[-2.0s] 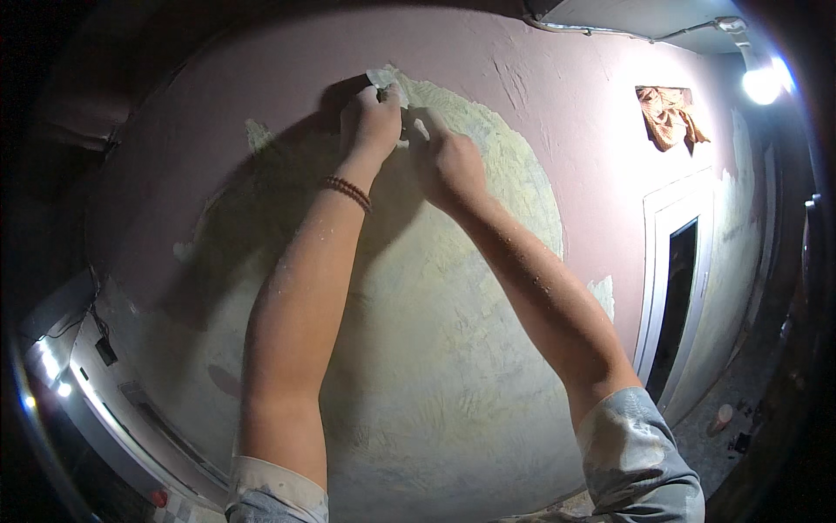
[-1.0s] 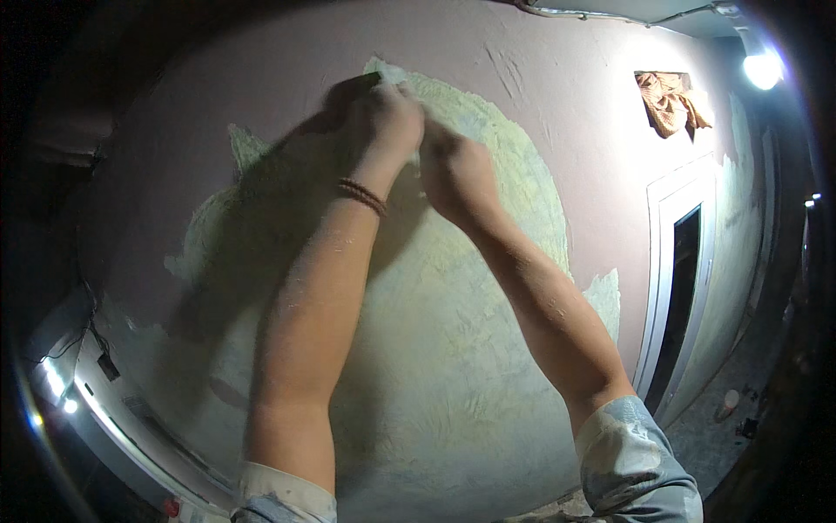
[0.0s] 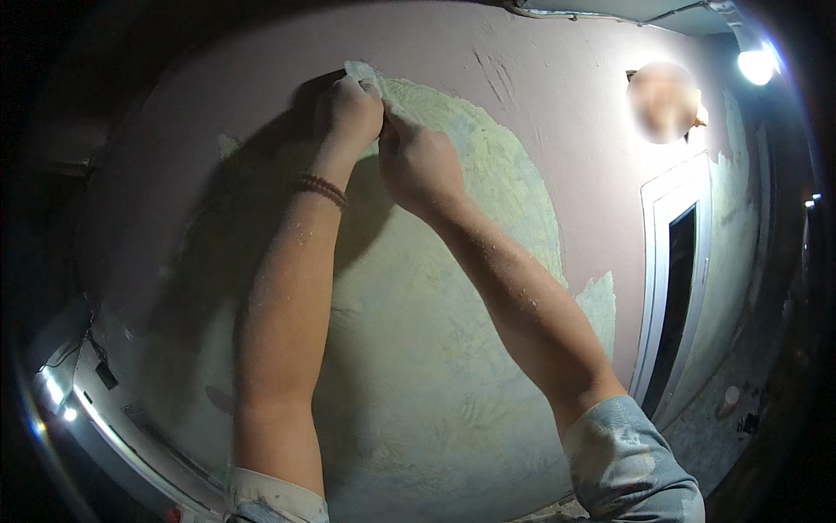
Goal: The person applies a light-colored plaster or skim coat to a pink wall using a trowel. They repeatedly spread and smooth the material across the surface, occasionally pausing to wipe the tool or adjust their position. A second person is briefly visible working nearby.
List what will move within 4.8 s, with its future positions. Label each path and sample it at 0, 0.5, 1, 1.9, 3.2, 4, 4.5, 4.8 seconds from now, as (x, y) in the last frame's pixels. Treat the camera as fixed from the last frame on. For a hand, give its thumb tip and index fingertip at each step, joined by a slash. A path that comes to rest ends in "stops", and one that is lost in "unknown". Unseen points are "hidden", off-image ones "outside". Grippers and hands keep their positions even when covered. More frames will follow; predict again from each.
metal putty knife: (375, 89) (384, 91) (410, 102) (444, 116) (480, 133) (383, 93) (372, 89) (396, 98)
left hand: (375, 77)/(362, 94) (380, 82)/(367, 97) (406, 92)/(398, 105) (443, 109)/(435, 123) (479, 129)/(470, 143) (386, 87)/(374, 100) (372, 77)/(361, 90) (398, 85)/(389, 102)
right hand: (393, 132)/(388, 116) (400, 135)/(394, 122) (425, 142)/(419, 124) (456, 159)/(450, 140) (485, 182)/(482, 151) (402, 140)/(398, 131) (393, 128)/(388, 127) (415, 137)/(408, 129)

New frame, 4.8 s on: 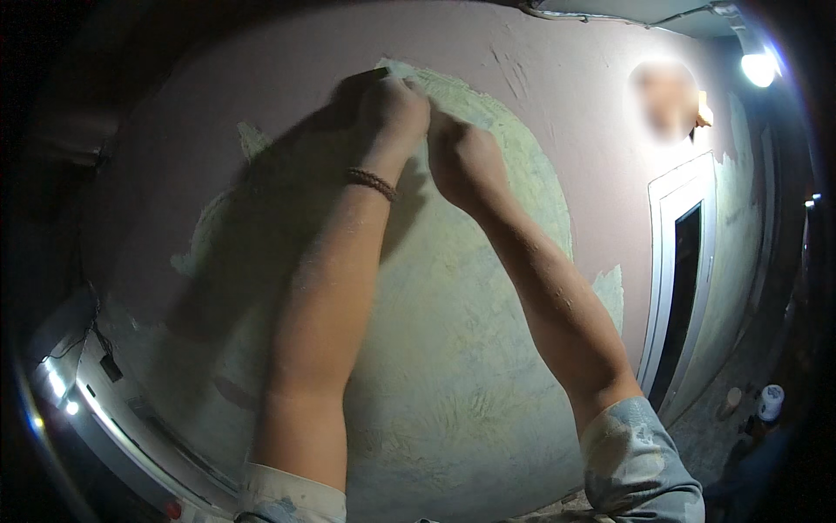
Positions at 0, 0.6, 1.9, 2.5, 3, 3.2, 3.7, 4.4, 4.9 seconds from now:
metal putty knife: (415, 90) (579, 325) outside (600, 506) outside outside outside (607, 478) (584, 256)
left hand: (417, 78)/(407, 94) (422, 190)/(391, 158) (447, 264)/(438, 221) (404, 317)/(388, 282) (356, 340)/(336, 312) (350, 338)/(332, 313) (347, 337)/(327, 312) (356, 350)/(329, 322) (308, 236)/(275, 200)
right hand: (434, 128)/(427, 120) (581, 351)/(583, 331) outside (596, 516)/(602, 514) outside outside outside (603, 483)/(616, 474) (589, 295)/(591, 268)

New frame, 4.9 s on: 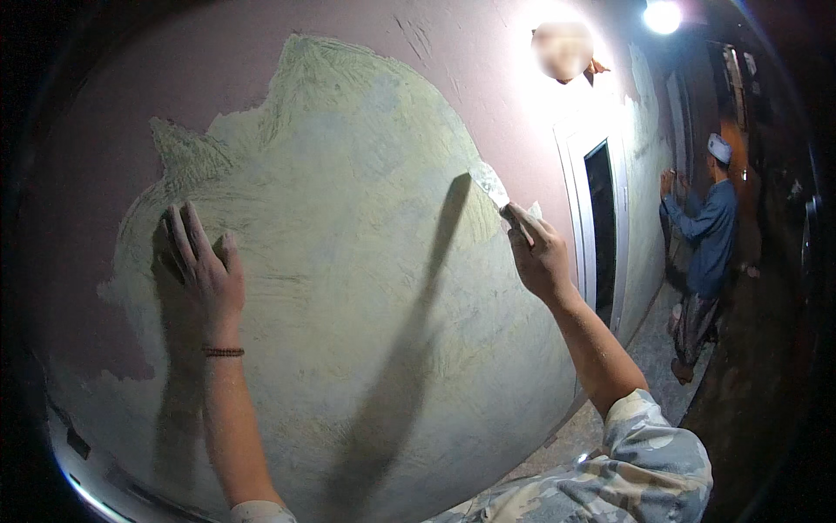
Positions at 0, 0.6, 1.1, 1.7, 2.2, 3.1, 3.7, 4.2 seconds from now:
metal putty knife: (500, 199) (502, 248) (503, 239) (502, 230) (499, 207) (499, 207) (491, 179) (494, 179)
left hand: (225, 232)/(187, 201) (223, 205)/(190, 173) stops
right hand: (513, 234)/(510, 209) (514, 283)/(512, 256) (518, 271)/(514, 247) (516, 253)/(511, 233) (519, 239)/(512, 221) (516, 227)/(509, 209) (512, 210)/(505, 194) (511, 198)/(502, 183)

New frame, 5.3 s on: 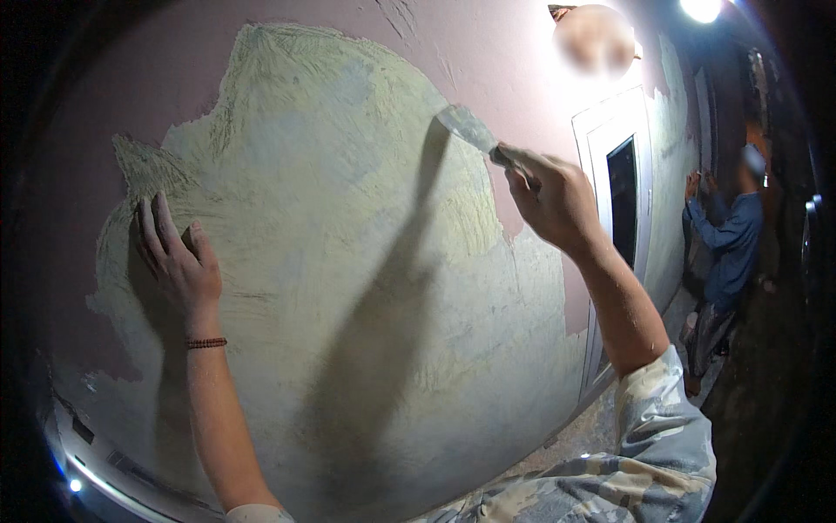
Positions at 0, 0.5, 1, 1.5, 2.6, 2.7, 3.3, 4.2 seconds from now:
metal putty knife: (482, 139) (485, 139) (469, 110) (464, 102) (429, 68) (420, 61) (432, 66) (396, 45)
right hand: (515, 176)/(500, 159) (516, 168)/(498, 148) (504, 147)/(486, 127) (496, 126)/(480, 105) (474, 96)/(457, 72) (466, 87)/(450, 62) (472, 77)/(452, 62) (441, 65)/(427, 45)

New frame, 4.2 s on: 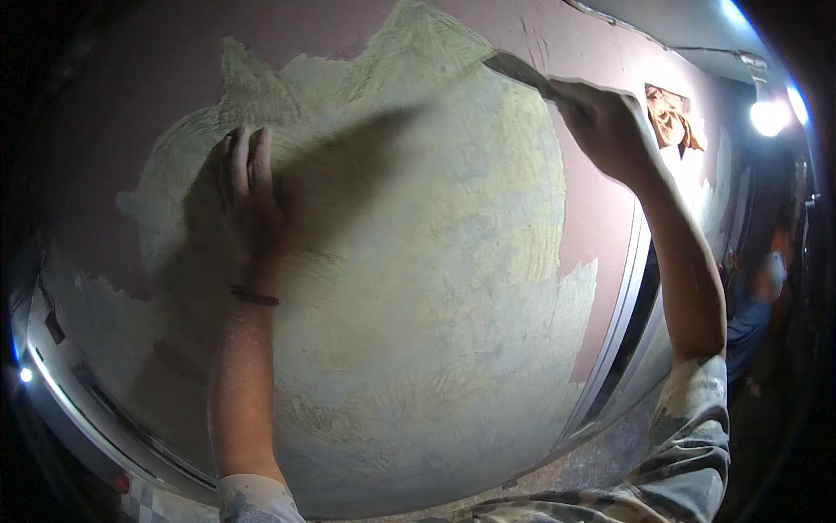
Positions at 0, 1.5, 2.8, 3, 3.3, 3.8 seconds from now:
metal putty knife: (532, 77) (364, 98) (371, 92) (368, 109) (369, 113) (391, 71)
left hand: (294, 169)/(265, 124) (325, 110)/(320, 116) (344, 69)/(351, 94) (342, 73)/(346, 100) (348, 74)/(351, 92) (365, 46)/(357, 63)
right hand: (564, 109)/(556, 88) (406, 137)/(392, 109) (412, 123)/(400, 102) (411, 128)/(396, 110) (412, 124)/(402, 98) (423, 105)/(415, 81)

